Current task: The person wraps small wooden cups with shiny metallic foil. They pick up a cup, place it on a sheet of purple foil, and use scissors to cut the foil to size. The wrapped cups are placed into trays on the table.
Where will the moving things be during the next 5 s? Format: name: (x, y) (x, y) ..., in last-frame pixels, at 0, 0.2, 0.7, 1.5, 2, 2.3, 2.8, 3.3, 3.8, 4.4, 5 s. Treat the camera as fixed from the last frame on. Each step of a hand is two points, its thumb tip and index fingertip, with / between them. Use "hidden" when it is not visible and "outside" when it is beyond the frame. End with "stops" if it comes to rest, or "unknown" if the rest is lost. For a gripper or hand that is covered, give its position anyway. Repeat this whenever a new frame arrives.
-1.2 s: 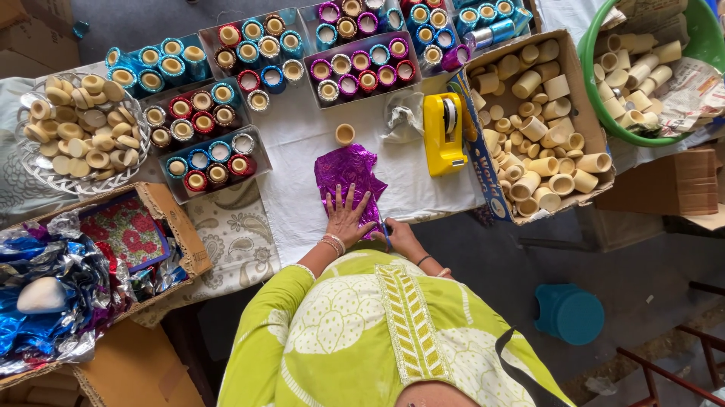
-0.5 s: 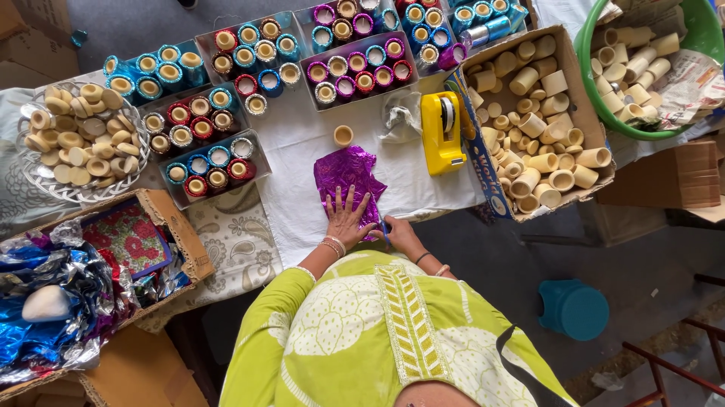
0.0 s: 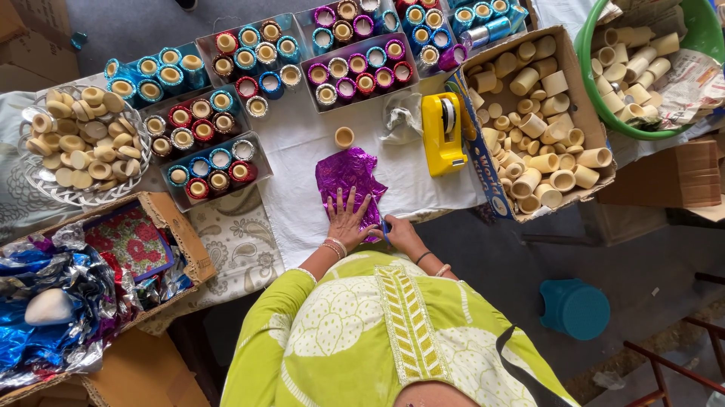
blue-handled scissors: (384, 226) (384, 226) (383, 225) (384, 223) (384, 221) (383, 219) (382, 215) (381, 213) (381, 210) stops
right hand: (369, 233)/(387, 231) (370, 232)/(387, 231) (369, 230)/(386, 229) (370, 230)/(388, 227) (368, 229)/(387, 227) (369, 228)/(386, 225) (368, 227)/(385, 222) (368, 225)/(385, 221) (368, 224)/(385, 219) (366, 223)/(385, 217) (368, 219)/(382, 207)

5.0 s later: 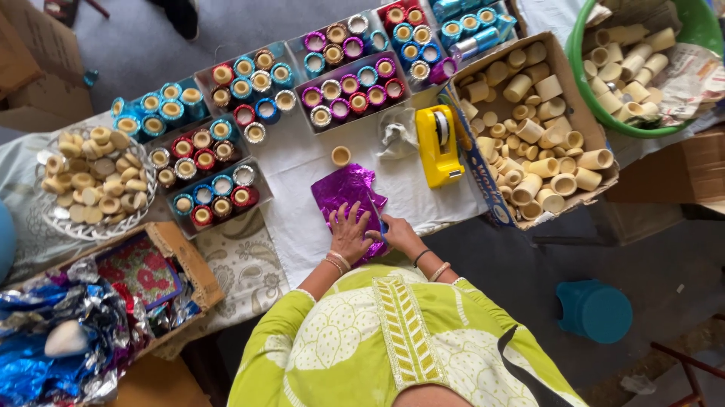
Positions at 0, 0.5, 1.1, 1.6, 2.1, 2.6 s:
purple foil sheet: (352, 203) (364, 212) (364, 217) (350, 193) (345, 179) (342, 177)
blue-handled scissors: (379, 220) (391, 224) (392, 225) (389, 206) (387, 188) (387, 185)
left hand: (372, 237)/(369, 210) (353, 174)/(338, 154) (347, 196)/(342, 185) (333, 169)/(335, 148) (336, 163)/(321, 128) (333, 161)/(319, 130)
right hand: (366, 235)/(380, 221) (377, 233)/(388, 229) (383, 232)/(387, 229) (396, 223)/(378, 207) (394, 210)/(375, 191) (387, 209)/(386, 189)

